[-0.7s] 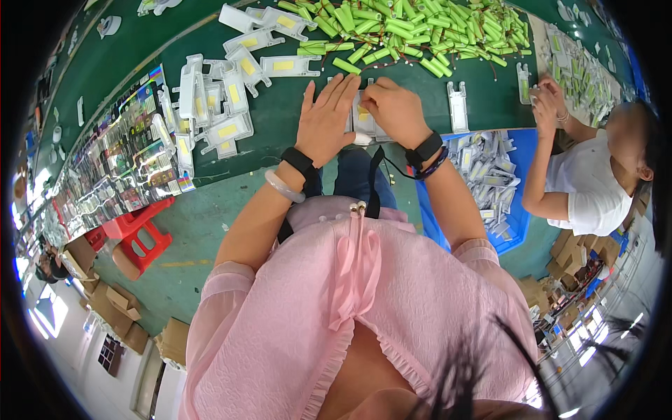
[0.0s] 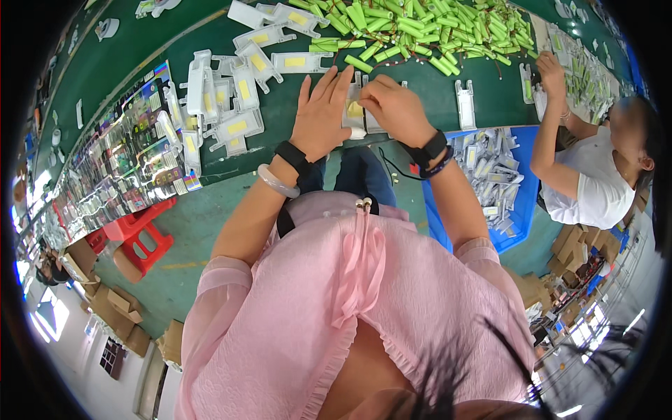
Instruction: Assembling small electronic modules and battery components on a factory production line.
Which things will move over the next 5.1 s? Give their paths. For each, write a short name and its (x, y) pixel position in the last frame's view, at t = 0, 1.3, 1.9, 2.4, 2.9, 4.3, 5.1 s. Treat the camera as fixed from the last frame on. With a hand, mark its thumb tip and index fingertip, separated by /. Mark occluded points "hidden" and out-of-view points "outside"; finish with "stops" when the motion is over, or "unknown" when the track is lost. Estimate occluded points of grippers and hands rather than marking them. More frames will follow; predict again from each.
clear plastic housing with yellow LED: hidden (331, 119) (331, 121) hidden hidden (327, 106) (322, 107)
clear plastic lamp housing: (356, 109) (352, 105) (370, 106) (356, 112) (361, 108) (382, 104) (382, 105)
clear plastic lamp housing: (376, 118) (376, 118) (376, 118) (376, 118) (376, 118) (420, 128) (425, 107)
left hand: (350, 129)/(350, 70) (336, 141)/(330, 79) (335, 146)/(333, 85) (352, 142)/(359, 86) (356, 137)/(364, 86) (375, 138)/(383, 94) (376, 136)/(381, 88)
right hand: (365, 101)/(367, 98) (378, 101)/(369, 106) (368, 105)/(370, 110) (360, 112)/(365, 110) (375, 115)/(375, 110) (442, 100)/(438, 101) (408, 117)/(418, 116)

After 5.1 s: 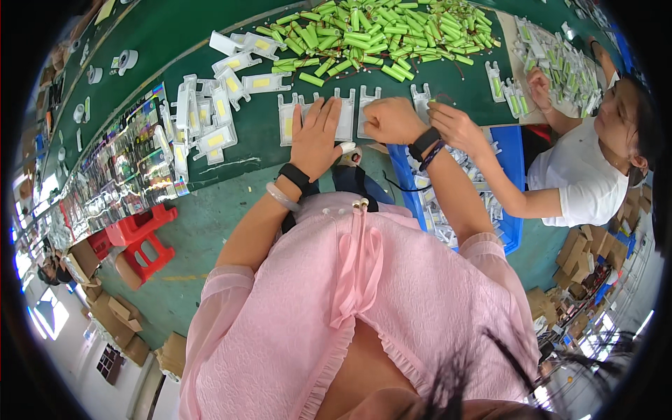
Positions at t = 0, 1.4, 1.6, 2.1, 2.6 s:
clear plastic lamp housing: (343, 115) (296, 121) (299, 123) (367, 117) (450, 93)
clear plastic lamp housing: (369, 111) (305, 118) (305, 118) (387, 118) (474, 99)
clear plastic lamp housing: (303, 111) (303, 111) (303, 111) (303, 111) (518, 93)
left hand: (341, 146)/(338, 99) (294, 145)/(290, 97) (299, 148)/(296, 99) (363, 145)/(374, 94) (446, 117)/(462, 80)
right hand: (368, 126)/(379, 124) (303, 134)/(307, 130) (338, 168)/(344, 165) (377, 185)/(377, 185) (350, 166)/(349, 159)

